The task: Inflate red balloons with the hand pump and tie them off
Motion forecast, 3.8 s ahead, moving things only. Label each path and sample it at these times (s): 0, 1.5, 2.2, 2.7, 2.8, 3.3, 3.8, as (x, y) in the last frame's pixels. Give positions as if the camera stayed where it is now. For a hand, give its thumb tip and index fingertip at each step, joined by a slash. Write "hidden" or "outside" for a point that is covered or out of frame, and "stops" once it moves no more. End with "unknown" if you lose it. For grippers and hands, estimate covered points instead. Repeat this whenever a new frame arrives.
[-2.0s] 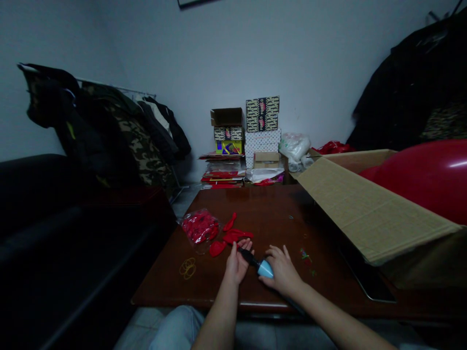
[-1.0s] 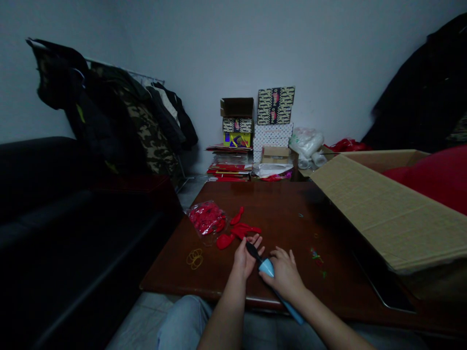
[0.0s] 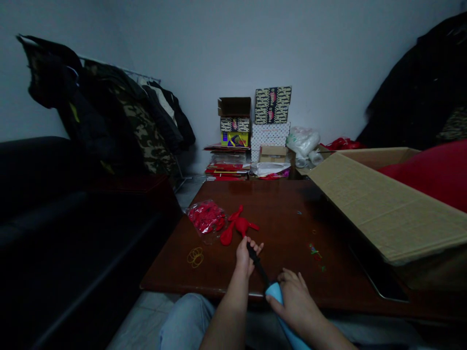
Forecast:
blue and black hand pump: (275, 295) (274, 263) (277, 283) (264, 261) (264, 263) (282, 290) (265, 263)
red balloon: (241, 226) (246, 212) (242, 215) stops
left hand: (246, 236)/(248, 242) (256, 223)/(256, 228) (250, 226)/(250, 229) stops
right hand: (269, 293)/(275, 280) (268, 262)/(273, 255) (277, 292)/(283, 285) (260, 261)/(265, 256) (259, 259)/(265, 255) (281, 305)/(287, 293) (262, 262)/(267, 259)

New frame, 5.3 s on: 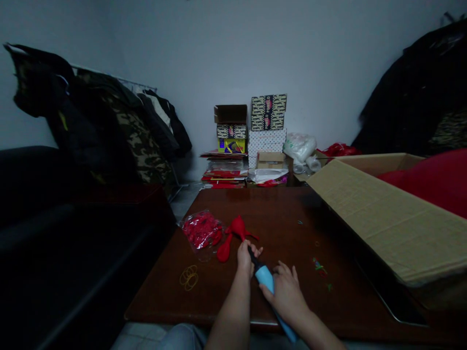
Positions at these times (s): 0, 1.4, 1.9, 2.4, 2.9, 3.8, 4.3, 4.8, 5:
blue and black hand pump: (267, 283) (269, 283) (285, 305) (284, 301) (280, 297) (290, 318) (279, 301) (270, 286) (281, 305)
right hand: (264, 284)/(270, 279) (270, 299)/(278, 284) (288, 325)/(295, 309) (286, 317)/(294, 305) (283, 312)/(290, 300) (295, 341)/(300, 325) (280, 312)/(287, 300) (269, 292)/(277, 286) (283, 320)/(291, 309)

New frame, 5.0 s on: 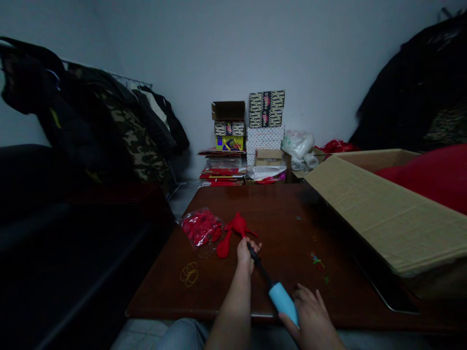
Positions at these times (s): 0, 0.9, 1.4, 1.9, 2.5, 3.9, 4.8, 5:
blue and black hand pump: (280, 297) (267, 271) (282, 296) (291, 311) (266, 274) (267, 276) (287, 304) (271, 279)
right hand: (282, 312)/(289, 301) (265, 275)/(272, 268) (284, 308)/(291, 301) (295, 329)/(300, 317) (263, 273)/(271, 270) (265, 280)/(274, 274) (288, 318)/(294, 307) (270, 284)/(277, 278)

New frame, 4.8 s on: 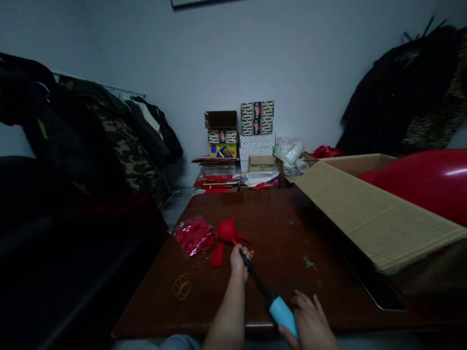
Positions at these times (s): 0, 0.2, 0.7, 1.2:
blue and black hand pump: (281, 311) (265, 286) (262, 286) (291, 323)
right hand: (282, 325)/(288, 313) (264, 291)/(270, 284) (262, 295)/(269, 285) outside/(301, 331)

